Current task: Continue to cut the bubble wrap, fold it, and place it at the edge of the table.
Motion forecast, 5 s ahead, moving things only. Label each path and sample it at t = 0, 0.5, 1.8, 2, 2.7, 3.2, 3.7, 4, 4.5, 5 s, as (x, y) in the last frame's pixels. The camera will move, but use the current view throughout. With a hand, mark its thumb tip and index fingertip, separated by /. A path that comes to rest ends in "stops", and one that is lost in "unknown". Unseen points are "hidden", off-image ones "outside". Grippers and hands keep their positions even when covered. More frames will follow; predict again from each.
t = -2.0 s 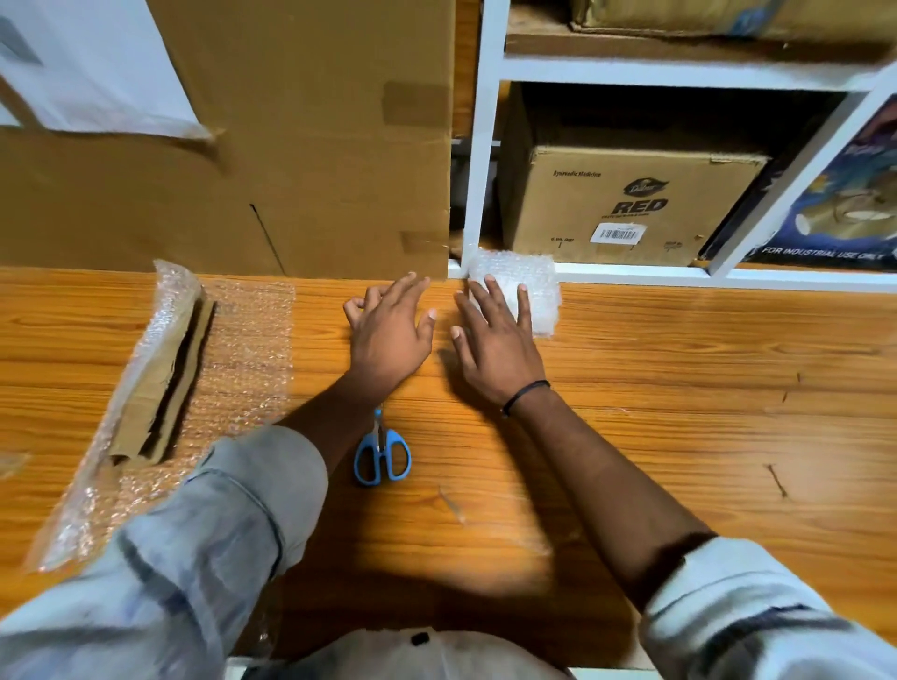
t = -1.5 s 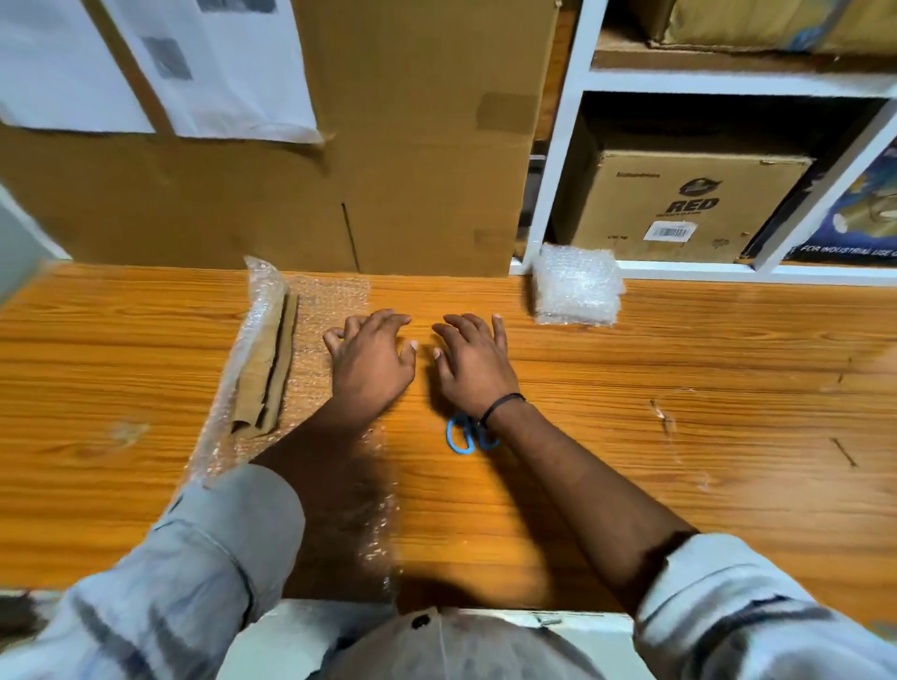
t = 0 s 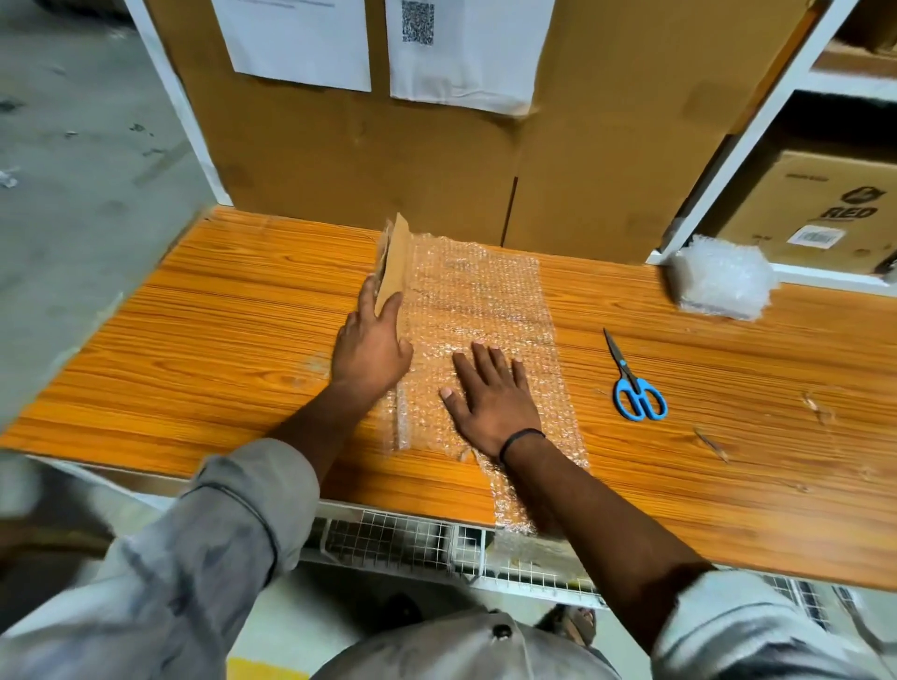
blue-handled scissors: (629, 380) (629, 380) (625, 405) (584, 440) (511, 534) (508, 522) (511, 499) (519, 477) (513, 446) (514, 411)
folded brown cardboard strip: (391, 273) (338, 285) (330, 292) stops
clear bubble wrap sheet: (469, 351) (473, 351) (494, 383) (496, 391) (495, 388) (493, 387) (497, 388) (502, 390) (497, 386) (495, 382)
left hand: (404, 340)/(394, 291) (394, 336)/(402, 282) (494, 466)/(493, 438) (492, 461)/(492, 449) (484, 453)/(480, 451) (481, 453)/(478, 449) (484, 456)/(483, 453) (479, 460)/(482, 449) (483, 456)/(477, 448) (485, 453)/(482, 450)
right hand: (447, 386)/(459, 350) (458, 375)/(477, 340) (626, 426)/(648, 428) (595, 469)/(604, 444) (501, 550)/(492, 559) (495, 523)/(487, 553) (496, 497)/(501, 545) (508, 474)/(498, 503) (498, 441)/(501, 476) (500, 401)/(503, 436)

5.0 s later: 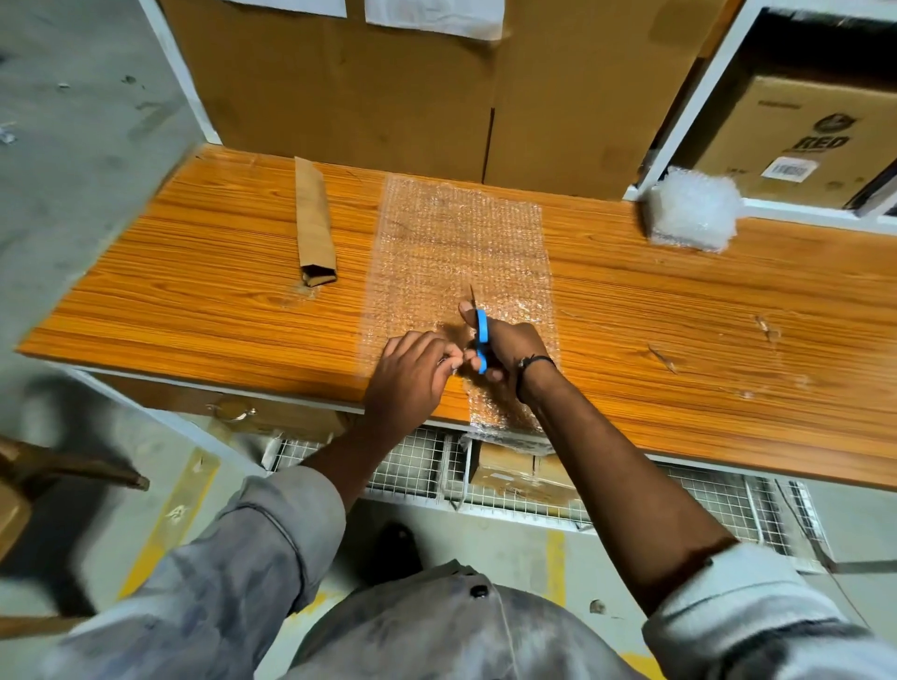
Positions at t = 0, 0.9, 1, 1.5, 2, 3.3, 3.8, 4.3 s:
blue-handled scissors: (479, 324) (479, 298) (476, 299) (473, 297) (464, 278) (472, 237) (475, 217) (479, 209)
clear bubble wrap sheet: (460, 294) (456, 287) (455, 287) (455, 289) (449, 288) (447, 281) stops
left hand: (450, 357)/(448, 356) (438, 311)/(435, 312) (439, 284)/(438, 280) (453, 275)/(454, 268) (442, 283)/(453, 269) (453, 265)/(454, 264) stops
right hand: (462, 309)/(467, 344) (458, 292)/(473, 325) (457, 293)/(471, 327) (452, 288)/(460, 323) (452, 275)/(454, 307) (452, 229)/(466, 259) (452, 210)/(464, 240) (455, 196)/(469, 227)

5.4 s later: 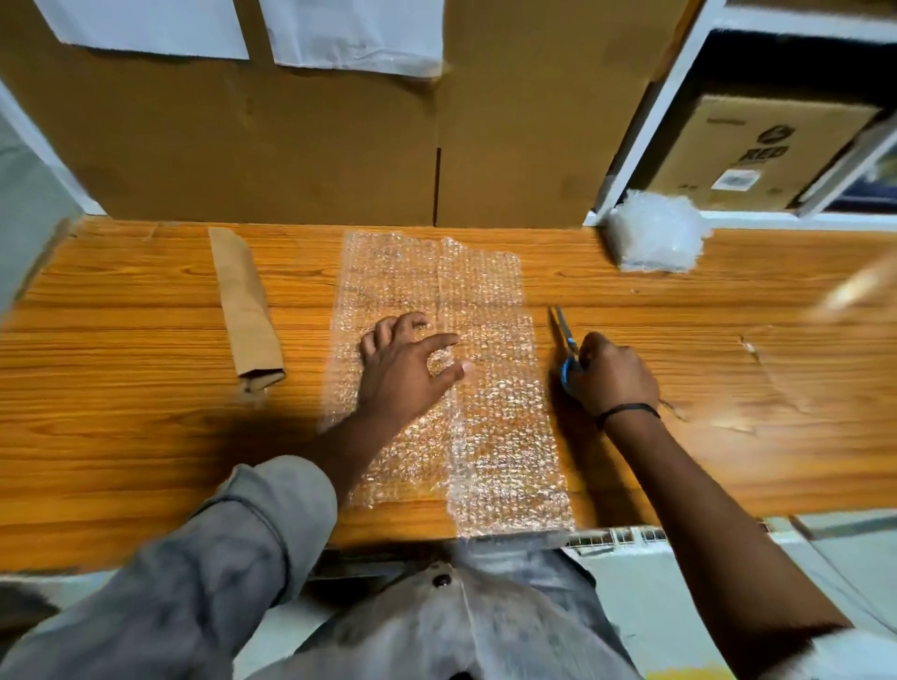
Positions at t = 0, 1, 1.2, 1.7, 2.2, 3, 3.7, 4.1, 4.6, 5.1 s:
blue-handled scissors: (570, 349) (569, 382) stops
clear bubble wrap sheet: (392, 358) (375, 345) stops
narrow clear bubble wrap strip: (498, 386) (491, 383) (491, 380) (489, 385) (485, 360) (482, 357) (483, 356) (482, 339) (483, 334) (489, 321)
left hand: (467, 362)/(450, 336) (473, 388)/(474, 365) (465, 416)/(468, 391) (456, 402)/(460, 381) (439, 436)/(450, 440) (444, 438)/(424, 446) (470, 429)/(451, 379) (455, 399)/(424, 325) (451, 385)/(435, 329) (469, 386)/(463, 376)
right hand: (571, 366)/(588, 361) (499, 432)/(491, 403) (493, 431)/(486, 398) (492, 549)/(468, 480) (497, 394)/(502, 400) (481, 467)/(487, 419) (515, 398)/(514, 377) (499, 335)/(499, 317) (484, 420)/(483, 380) (488, 409)/(490, 367)

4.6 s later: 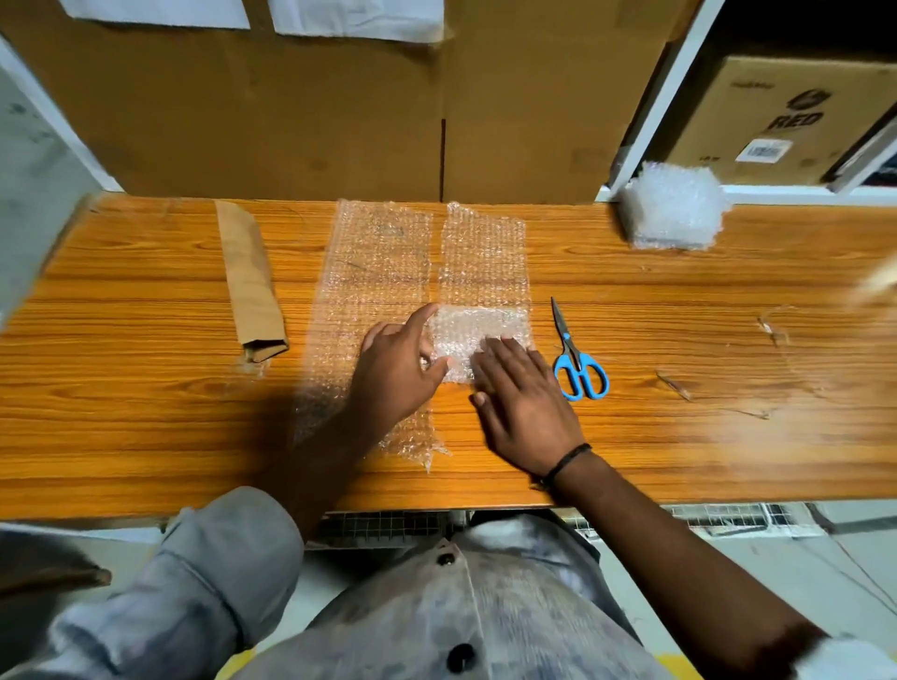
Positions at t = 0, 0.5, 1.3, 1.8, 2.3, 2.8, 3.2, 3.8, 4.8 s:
narrow clear bubble wrap strip: (482, 308) (488, 297) (488, 271) (489, 271) (490, 270) (491, 270) (496, 254) (507, 248) (584, 236)
left hand: (449, 360)/(433, 303) (466, 361)/(462, 352) (461, 287)/(427, 219) (459, 296)/(451, 250) (460, 308)/(459, 264) (460, 296)/(467, 287) (468, 240)/(459, 207) (480, 272)/(482, 260) (564, 254)/(560, 235)
right hand: (480, 395)/(481, 355) (484, 384)/(488, 343) (504, 262)/(510, 261) (472, 312)/(482, 284) (464, 316)/(483, 286) (473, 329)/(491, 280) (512, 254)/(525, 224) (497, 273)/(497, 253) (574, 259)/(575, 238)

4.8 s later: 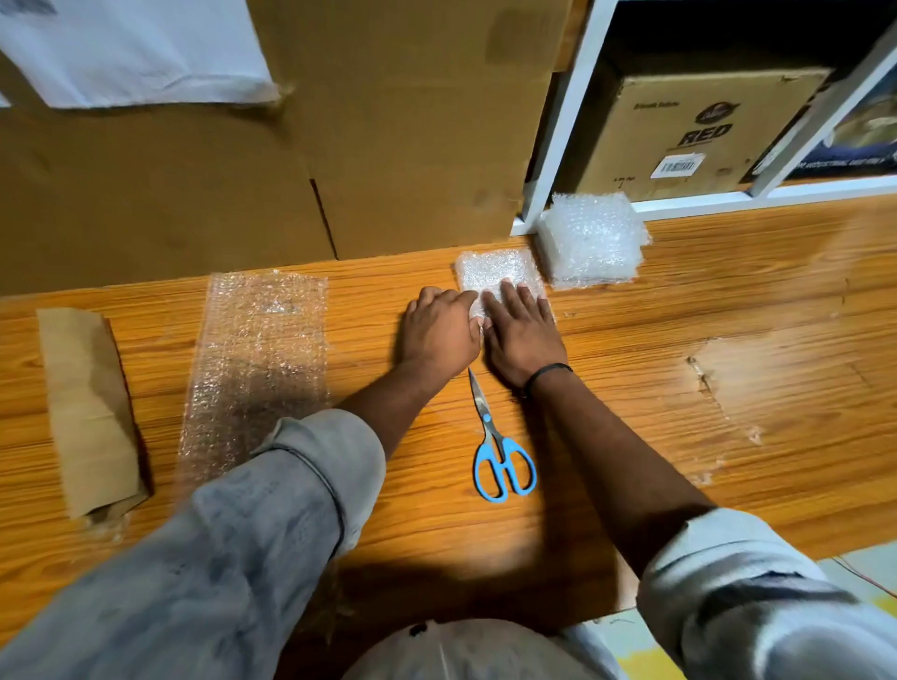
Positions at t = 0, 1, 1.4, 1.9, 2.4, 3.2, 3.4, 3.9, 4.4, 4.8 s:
clear bubble wrap sheet: (258, 393) (258, 393) (258, 393) (258, 393) (272, 445) (304, 443) (313, 458) (309, 474) (324, 453) (340, 414)
narrow clear bubble wrap strip: (500, 283) (497, 261) (504, 262) stops
left hand: (476, 317)/(471, 292) (484, 298)/(477, 263) (474, 299)/(470, 264) (393, 367)/(389, 338) (250, 458)/(258, 414) (279, 520)/(297, 469) (275, 571)/(286, 521) (264, 641)/(281, 595) (222, 547)/(260, 552) (271, 510)/(260, 453)
right hand: (489, 318)/(490, 289) (496, 289)/(495, 259) (490, 302)/(488, 271) (431, 376)/(425, 336) (296, 469)/(287, 422) (302, 566)/(304, 510) (316, 590)/(326, 520) (304, 661)/(318, 541) (380, 524)/(383, 524) (394, 450)/(404, 430)

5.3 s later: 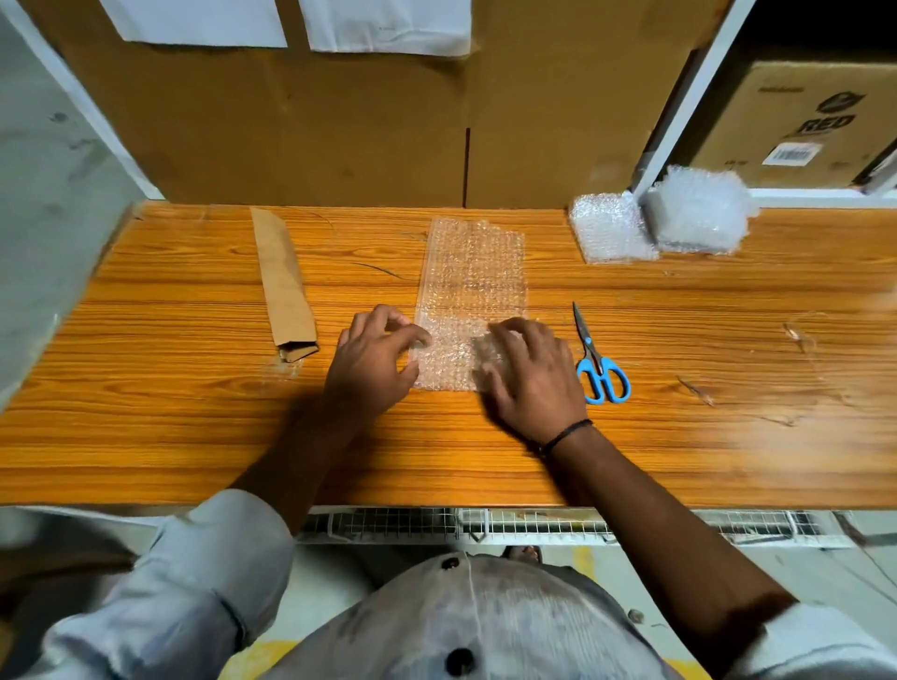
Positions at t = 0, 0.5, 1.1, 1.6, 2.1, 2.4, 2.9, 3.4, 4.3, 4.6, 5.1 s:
clear bubble wrap sheet: (469, 314) (473, 310) (473, 290) (477, 285) (466, 293) (460, 290) (455, 292) (457, 281) (456, 277) (460, 281) (464, 279)
left hand: (417, 366)/(425, 338) (434, 370)/(439, 351) (441, 313)/(435, 304) (444, 287)/(436, 249) (436, 307)/(431, 287) (416, 299)/(417, 273) (424, 326)/(429, 280) (414, 276)/(405, 306) (442, 253)/(438, 224) (447, 278)/(443, 248) (448, 275)/(443, 239)
right hand: (488, 365)/(498, 328) (479, 397)/(481, 348) (518, 302)/(542, 312) (516, 281)/(524, 248) (472, 321)/(479, 283) (469, 311)/(474, 278) (462, 335)/(468, 289) (481, 304)/(485, 288) (457, 274)/(461, 241) (452, 286)/(463, 254) (464, 290)/(474, 256)

